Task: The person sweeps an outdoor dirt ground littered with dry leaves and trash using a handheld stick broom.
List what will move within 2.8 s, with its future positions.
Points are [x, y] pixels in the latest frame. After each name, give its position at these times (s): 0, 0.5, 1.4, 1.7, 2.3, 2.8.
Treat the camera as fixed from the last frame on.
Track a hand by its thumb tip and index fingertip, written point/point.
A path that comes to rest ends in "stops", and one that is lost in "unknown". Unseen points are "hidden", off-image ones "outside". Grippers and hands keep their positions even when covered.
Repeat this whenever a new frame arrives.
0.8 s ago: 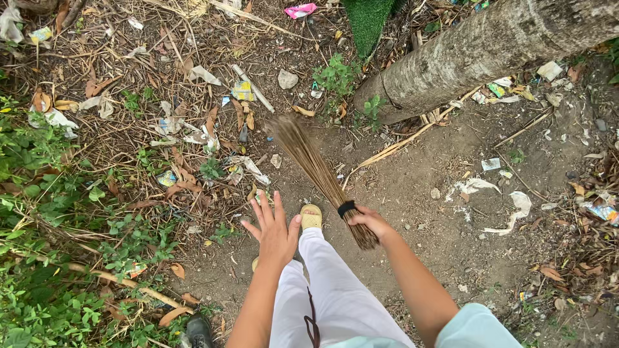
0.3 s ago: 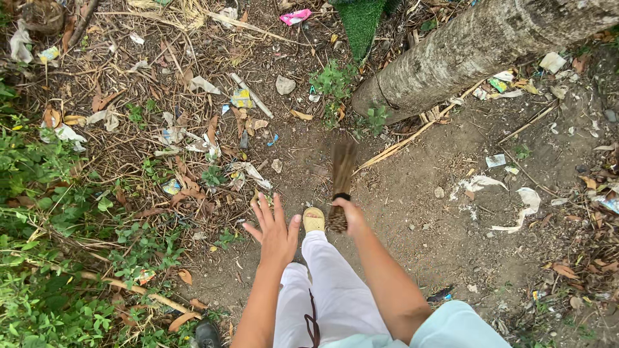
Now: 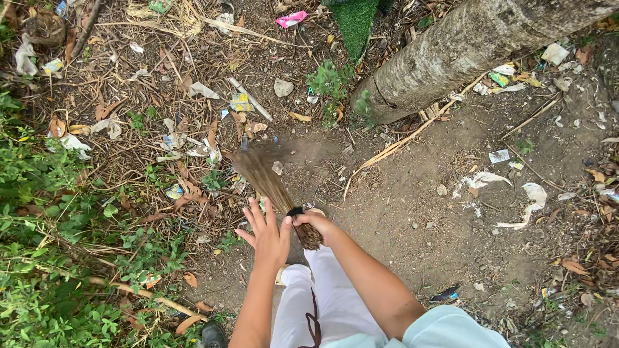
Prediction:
stick broom: [278, 198] [357, 169] [318, 185] [325, 198] [304, 185] [305, 161]
left hand: [288, 216]/[265, 199] [299, 212]/[275, 193] [307, 205]/[285, 183] [298, 192]/[279, 170] [290, 184]/[273, 162] [282, 179]/[266, 157]
right hand: [296, 222]/[294, 219] [351, 194]/[352, 190] [326, 211]/[332, 201] [328, 239]/[331, 228] [325, 221]/[321, 219] [303, 183]/[304, 184]

